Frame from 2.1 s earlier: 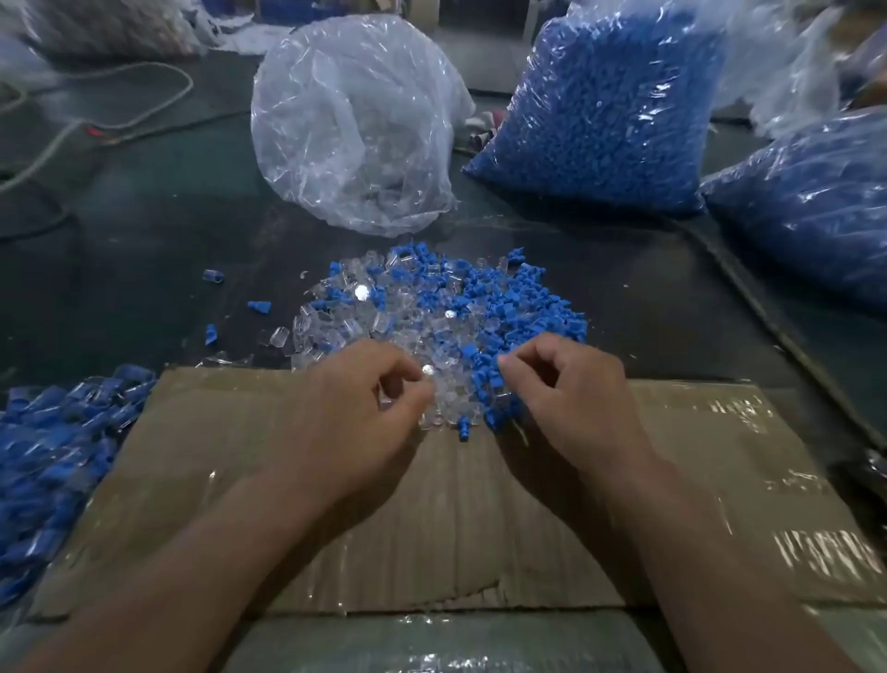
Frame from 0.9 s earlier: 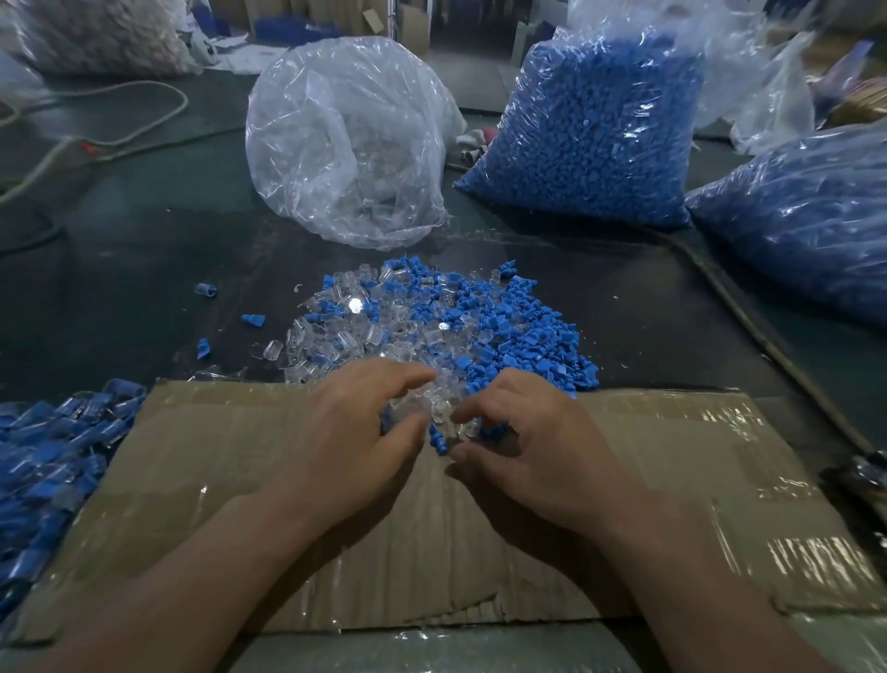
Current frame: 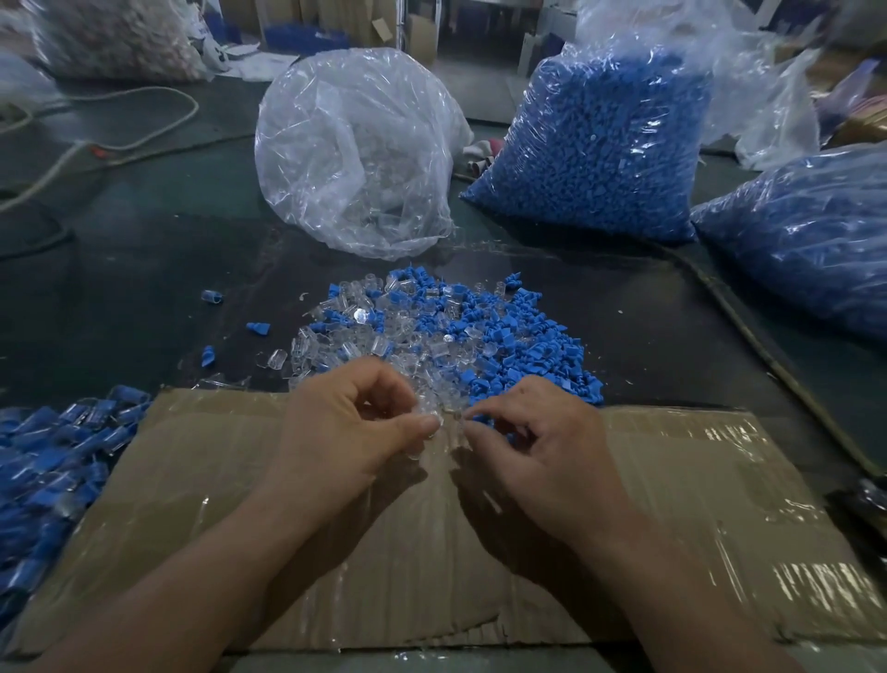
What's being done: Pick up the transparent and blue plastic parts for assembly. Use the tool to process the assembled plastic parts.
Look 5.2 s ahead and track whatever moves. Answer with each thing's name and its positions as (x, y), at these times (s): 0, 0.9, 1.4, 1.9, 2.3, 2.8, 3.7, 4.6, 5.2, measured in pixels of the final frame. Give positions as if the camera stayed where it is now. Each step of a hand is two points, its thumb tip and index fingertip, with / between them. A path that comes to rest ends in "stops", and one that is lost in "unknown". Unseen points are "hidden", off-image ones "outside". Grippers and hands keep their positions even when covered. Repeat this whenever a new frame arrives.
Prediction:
pliers with red and yellow taped handles: (870, 508) (870, 508) (870, 508) (870, 508) (870, 508) (870, 508) (870, 508) (870, 508) (774, 447)
small blue and clear plastic part: (437, 419) (448, 418) (448, 422) (446, 430) (446, 430) (454, 416) (509, 473) (546, 628) (508, 605)
left hand: (437, 425)/(416, 417) (445, 428)/(446, 417) (446, 437)/(444, 420) (442, 434)/(444, 431) (442, 433)/(442, 432) (448, 421)/(450, 422) (495, 465)/(490, 467) (542, 582)/(545, 619) (501, 566)/(501, 591)
right hand: (459, 422)/(457, 414) (443, 422)/(443, 425) (433, 443)/(433, 402) (428, 453)/(431, 415) (431, 452)/(428, 413) (436, 441)/(439, 405) (524, 468)/(501, 478) (790, 508)/(773, 495) (769, 487)/(715, 448)

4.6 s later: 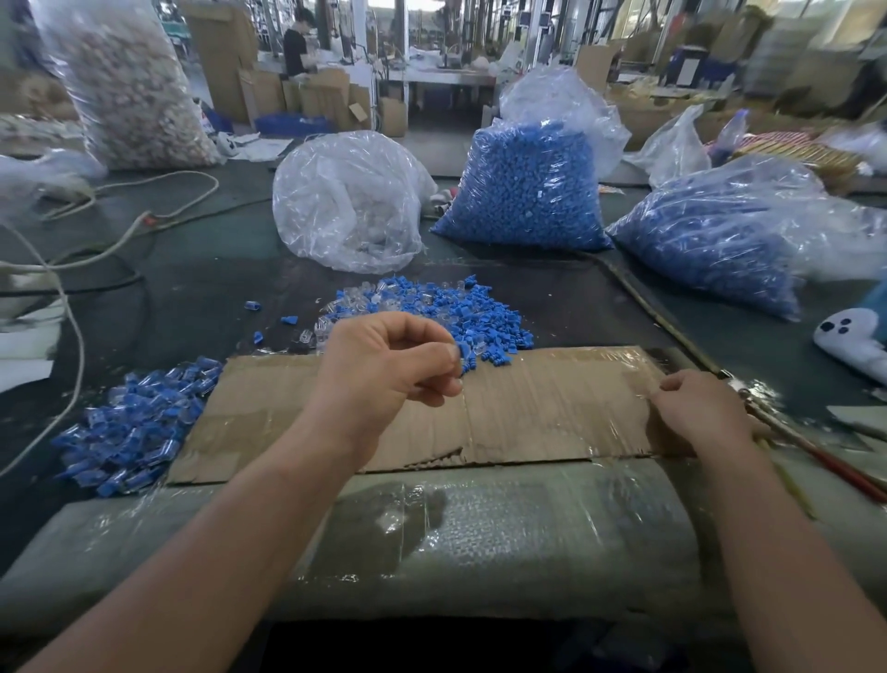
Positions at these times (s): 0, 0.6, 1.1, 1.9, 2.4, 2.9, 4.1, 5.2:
pliers with red and yellow taped handles: (783, 441) (690, 393) (526, 388) (520, 397) (518, 365) (452, 328) (462, 359) (452, 360)
small blue and clear plastic part: (459, 366) (442, 366) (423, 354) (413, 347) (400, 333) (393, 304) (395, 310) (387, 313)
left hand: (458, 355)/(454, 352) (441, 355)/(438, 352) (424, 360)/(420, 356) (413, 358)/(411, 355) (402, 347)/(398, 342) (395, 317)/(394, 313) (404, 327)/(402, 320) (392, 327)/(393, 322)
right hand: (656, 393)/(651, 392) (626, 369)/(593, 350) (462, 395)/(447, 400) (488, 421)/(517, 389) (505, 378)/(507, 365) (459, 347)/(452, 324) (449, 366)/(458, 346) (438, 368)/(440, 346)

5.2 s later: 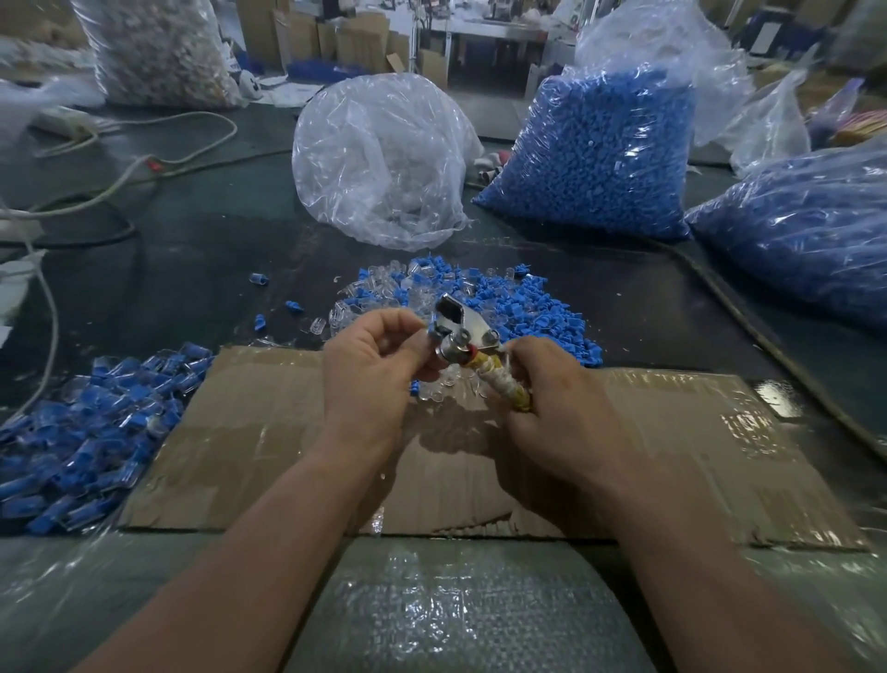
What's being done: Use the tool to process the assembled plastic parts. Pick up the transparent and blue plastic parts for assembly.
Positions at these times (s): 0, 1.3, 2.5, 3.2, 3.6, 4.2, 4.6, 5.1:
pliers with red and yellow taped handles: (496, 369) (537, 361) (544, 361) (604, 371) stops
small blue and clear plastic part: (434, 330) (317, 424) stops
small blue and clear plastic part: hidden hidden (431, 360) (452, 367) (455, 364) (458, 354) (458, 342) (466, 360)
left hand: (431, 333)/(433, 328) (391, 367)/(381, 355) (433, 371)/(434, 353) (455, 381)/(453, 366) (459, 378)/(460, 363) (455, 371)/(458, 350) (448, 366)/(447, 344) (456, 370)/(462, 348)
right hand: (485, 389)/(489, 360) (526, 385)/(541, 335) (507, 380)/(555, 337) (494, 382)/(492, 365) (495, 373)/(497, 374) (452, 349)/(459, 343) (464, 341)/(466, 334) (464, 357)/(467, 364)

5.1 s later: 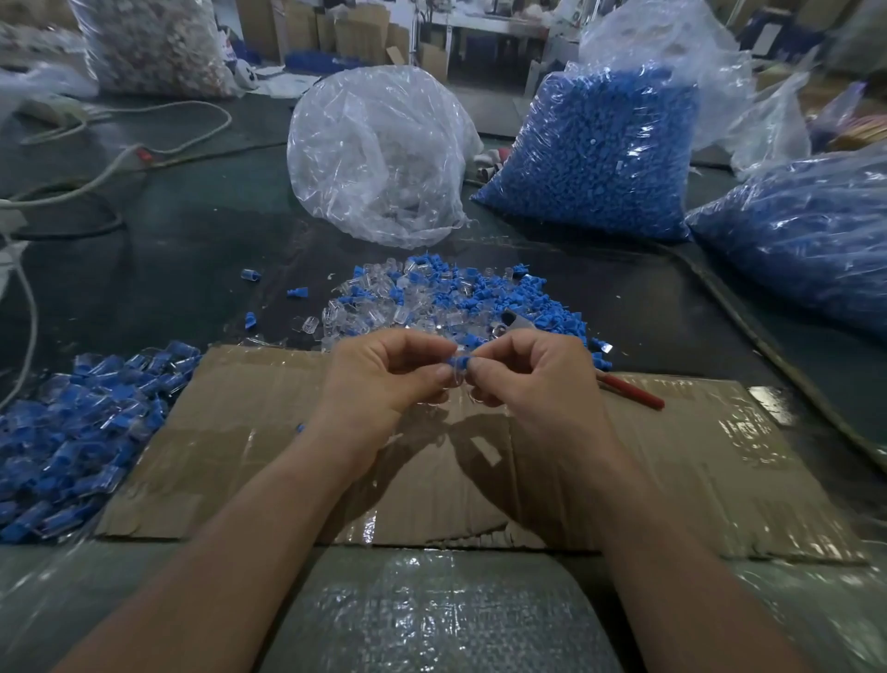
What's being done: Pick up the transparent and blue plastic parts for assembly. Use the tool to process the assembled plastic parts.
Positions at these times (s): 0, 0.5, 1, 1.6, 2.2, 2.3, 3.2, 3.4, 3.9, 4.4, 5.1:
pliers with red and yellow taped handles: (610, 382) (610, 382) (610, 382) (610, 382) (610, 382) (610, 382) (547, 359) (551, 320) (493, 356) (486, 360) (547, 325)
small blue and clear plastic part: (460, 364) (459, 362) (462, 363) (453, 375) (453, 378) (450, 381) (437, 358) (425, 339) (418, 319) (417, 320) (442, 356)
left hand: (450, 374)/(456, 352) (455, 378)/(472, 350) (451, 376)/(457, 363) (451, 389)/(452, 377) (450, 391)/(454, 381) (448, 393)/(452, 385) (434, 371)/(430, 363) (425, 355)/(420, 345) (419, 332)/(418, 322) (420, 327)/(419, 320) (439, 368)/(432, 352)
right hand: (459, 361)/(461, 369) (450, 379)/(467, 364) (465, 387)/(449, 353) (447, 411)/(438, 370) (446, 394)/(441, 347) (446, 397)/(440, 344) (546, 391)/(563, 350) (561, 360)/(551, 318) (502, 380)/(491, 338) (497, 389)/(504, 380) (538, 358)/(542, 326)

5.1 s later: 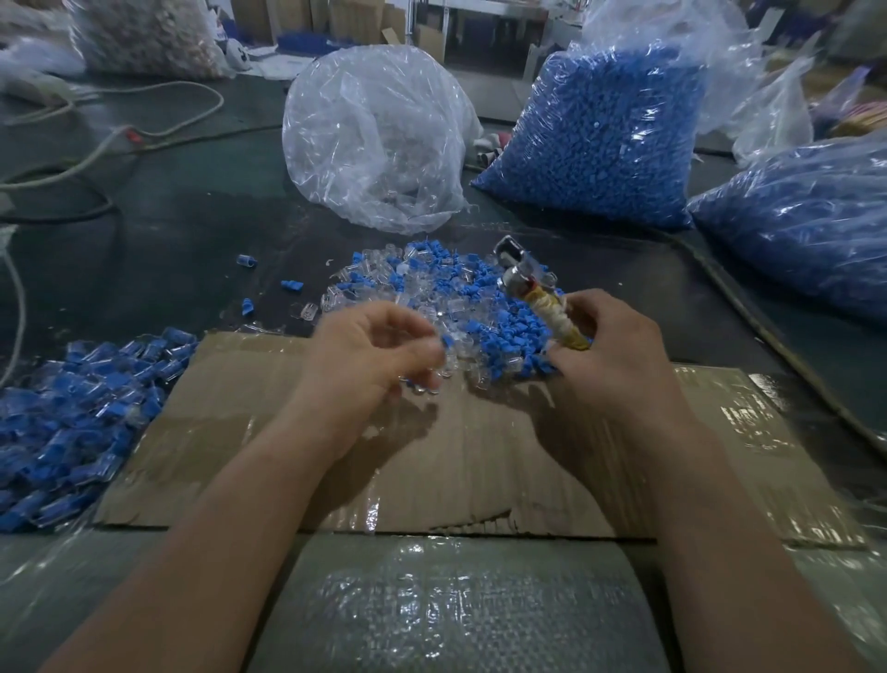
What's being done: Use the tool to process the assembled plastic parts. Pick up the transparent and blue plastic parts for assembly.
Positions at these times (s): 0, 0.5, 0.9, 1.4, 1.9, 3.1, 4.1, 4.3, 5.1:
pliers with red and yellow taped handles: (552, 311) (543, 340) (545, 348) (541, 353) (599, 366) stops
small blue and clear plastic part: (445, 343) (466, 549) stops
small blue and clear plastic part: hidden hidden hidden hidden hidden (429, 334) (454, 350) (454, 351) (452, 364)
left hand: (443, 354)/(435, 339) (484, 486)/(494, 486) (399, 362)/(404, 325) (410, 375)/(420, 346) (408, 358)/(408, 307) (434, 352)/(431, 315) (456, 372)/(463, 341) (453, 362)/(458, 342) (448, 379)/(451, 368)
right hand: (541, 344)/(546, 313) (515, 360)/(561, 319) (514, 371)/(560, 338) (504, 387)/(550, 346) (511, 327)/(515, 316) (454, 352)/(449, 344) (444, 362)/(450, 338) (436, 367)/(445, 331) (445, 378)/(437, 328)

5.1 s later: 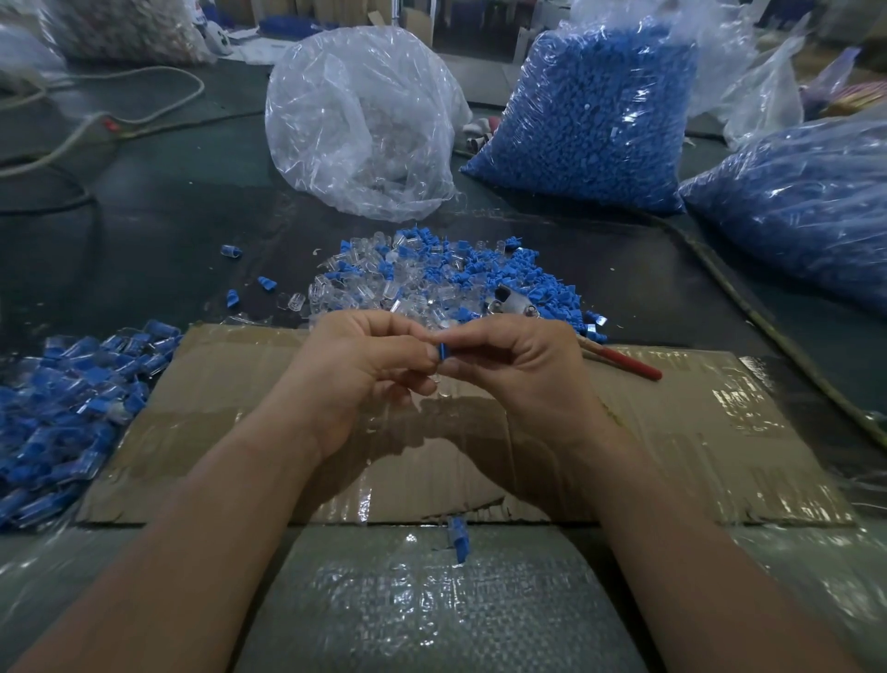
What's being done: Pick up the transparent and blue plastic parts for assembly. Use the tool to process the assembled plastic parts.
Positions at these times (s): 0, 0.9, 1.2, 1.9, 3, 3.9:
pliers with red and yellow taped handles: (589, 351) (543, 348) (538, 339) (485, 325) (475, 338) (530, 330)
small blue and clear plastic part: (442, 352) (434, 338) (434, 336) (408, 296) (405, 301) (481, 491)
left hand: (439, 368)/(442, 356) (432, 351)/(426, 341) (429, 353)/(430, 347) (409, 305)/(407, 298) (412, 302)/(402, 298) (481, 477)/(494, 468)
right hand: (435, 366)/(427, 316) (512, 391)/(555, 323) (531, 374)/(552, 335) (498, 354)/(497, 327) (480, 368)/(474, 347) (504, 357)/(545, 313)

